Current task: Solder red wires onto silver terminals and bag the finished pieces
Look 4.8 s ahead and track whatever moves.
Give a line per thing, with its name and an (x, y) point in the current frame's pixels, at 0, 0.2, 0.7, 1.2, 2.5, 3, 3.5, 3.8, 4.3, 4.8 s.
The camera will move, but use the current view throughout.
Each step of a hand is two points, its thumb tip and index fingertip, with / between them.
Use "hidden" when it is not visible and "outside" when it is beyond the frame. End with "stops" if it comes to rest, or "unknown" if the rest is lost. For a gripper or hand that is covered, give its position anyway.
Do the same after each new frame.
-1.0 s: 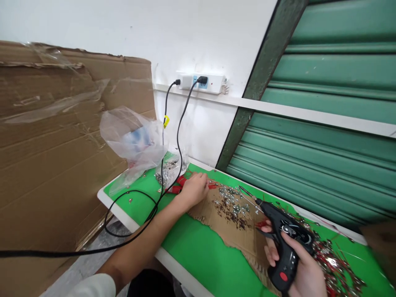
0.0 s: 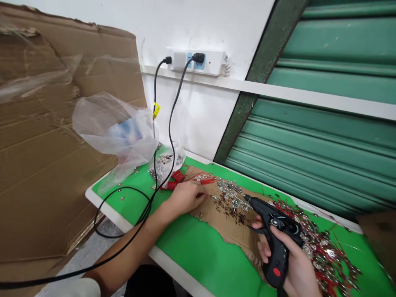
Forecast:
black soldering gun: (277, 228) (269, 227) (270, 228) (265, 229) stops
right hand: (269, 226)/(259, 218) (260, 224)/(250, 227) (261, 229)/(252, 232) (255, 228)/(248, 234) (253, 228)/(247, 237) (253, 227)/(249, 237) (253, 227)/(248, 227) (254, 227)/(246, 233) stops

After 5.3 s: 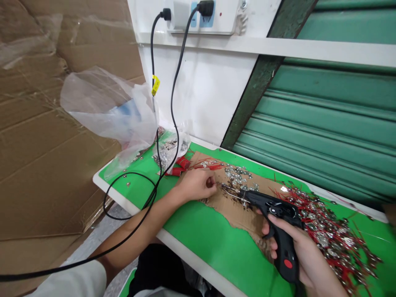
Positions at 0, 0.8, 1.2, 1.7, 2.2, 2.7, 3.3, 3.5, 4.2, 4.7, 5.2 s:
black soldering gun: (279, 217) (284, 218) (296, 218) (312, 223) (378, 241) (370, 237) (354, 237) (345, 232) (330, 227) (316, 225) (289, 215)
short red wire: (215, 184) (216, 183) (216, 184) (217, 184) (281, 224) hidden hidden hidden hidden hidden hidden
left hand: (214, 186)/(211, 186) (215, 186)/(211, 187) (214, 186)/(212, 187) (216, 186)/(211, 187) (276, 231)/(273, 228) (246, 191)/(249, 188) (237, 184)/(234, 186) (224, 184)/(223, 184) (214, 168)/(217, 166) (214, 167)/(215, 168) (212, 184)/(211, 185)
right hand: (265, 214)/(258, 214) (275, 215)/(259, 218) (284, 216)/(270, 217) (301, 220)/(286, 212) (378, 241)/(354, 221) (364, 236)/(347, 217) (347, 232)/(327, 218) (341, 231)/(319, 216) (328, 226)/(307, 215) (301, 220)/(281, 212) (285, 213)/(262, 211)

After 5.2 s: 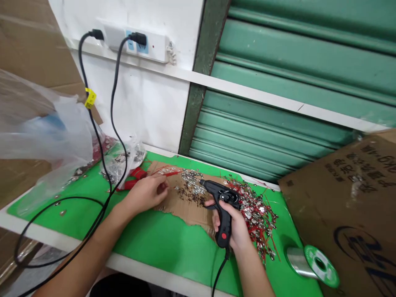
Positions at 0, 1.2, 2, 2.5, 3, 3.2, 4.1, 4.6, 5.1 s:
black soldering gun: (223, 200) (221, 203) (213, 203) stops
right hand: (219, 200)/(207, 203) (217, 202)/(205, 206) (207, 203)/(202, 213) (207, 203)/(202, 214) (207, 203)/(201, 214) (206, 203)/(202, 215) (206, 203)/(207, 214) (206, 202)/(203, 210) (207, 202)/(204, 209)

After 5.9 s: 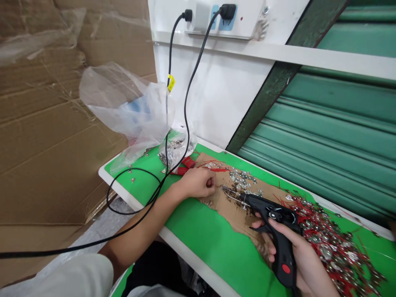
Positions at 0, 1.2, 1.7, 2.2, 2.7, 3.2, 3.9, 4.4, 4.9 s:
black soldering gun: (277, 220) (325, 235) (377, 254) (376, 250) (375, 247) (368, 245) (354, 241) (351, 241) (355, 244)
short red wire: (216, 186) (218, 187) (235, 198) hidden hidden hidden hidden hidden hidden
left hand: (212, 188)/(212, 188) (216, 187)/(212, 189) (232, 203)/(233, 203) unknown
right hand: (267, 217)/(253, 221) (324, 233)/(298, 219) (383, 258)/(347, 228) unknown

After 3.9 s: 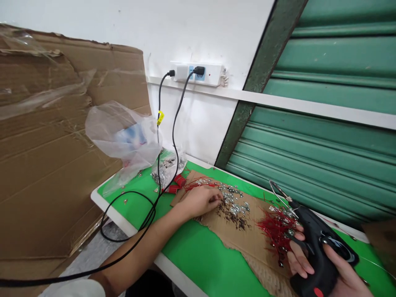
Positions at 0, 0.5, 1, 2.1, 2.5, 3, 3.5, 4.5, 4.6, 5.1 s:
black soldering gun: (318, 243) (315, 243) (317, 245) (317, 245) (306, 241) (278, 230) (255, 222) stops
short red wire: hidden hidden hidden hidden hidden (207, 185) (206, 195) stops
left hand: (218, 202)/(220, 200) (214, 196)/(212, 196) (212, 196)/(212, 195) (214, 196)/(213, 196) (206, 183)/(207, 181) (206, 185)/(210, 184) (203, 196)/(202, 198) stops
right hand: (317, 247)/(302, 228) (313, 243)/(300, 231) (316, 243)/(300, 229) (313, 242)/(299, 232) (303, 240)/(292, 228) (272, 229)/(262, 220) (249, 222)/(241, 229) (246, 223)/(241, 233) stops

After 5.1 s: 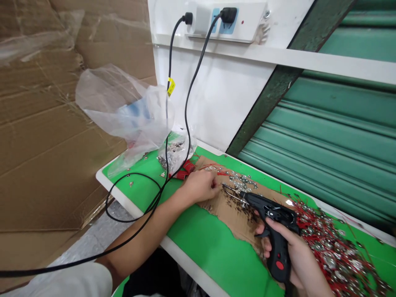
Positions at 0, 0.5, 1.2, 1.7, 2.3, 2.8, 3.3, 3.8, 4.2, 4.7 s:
right hand: (264, 217)/(258, 229) (264, 216)/(252, 221) (267, 216)/(254, 221) (267, 216)/(254, 219) (266, 216)/(254, 214) (269, 217)/(256, 219) stops

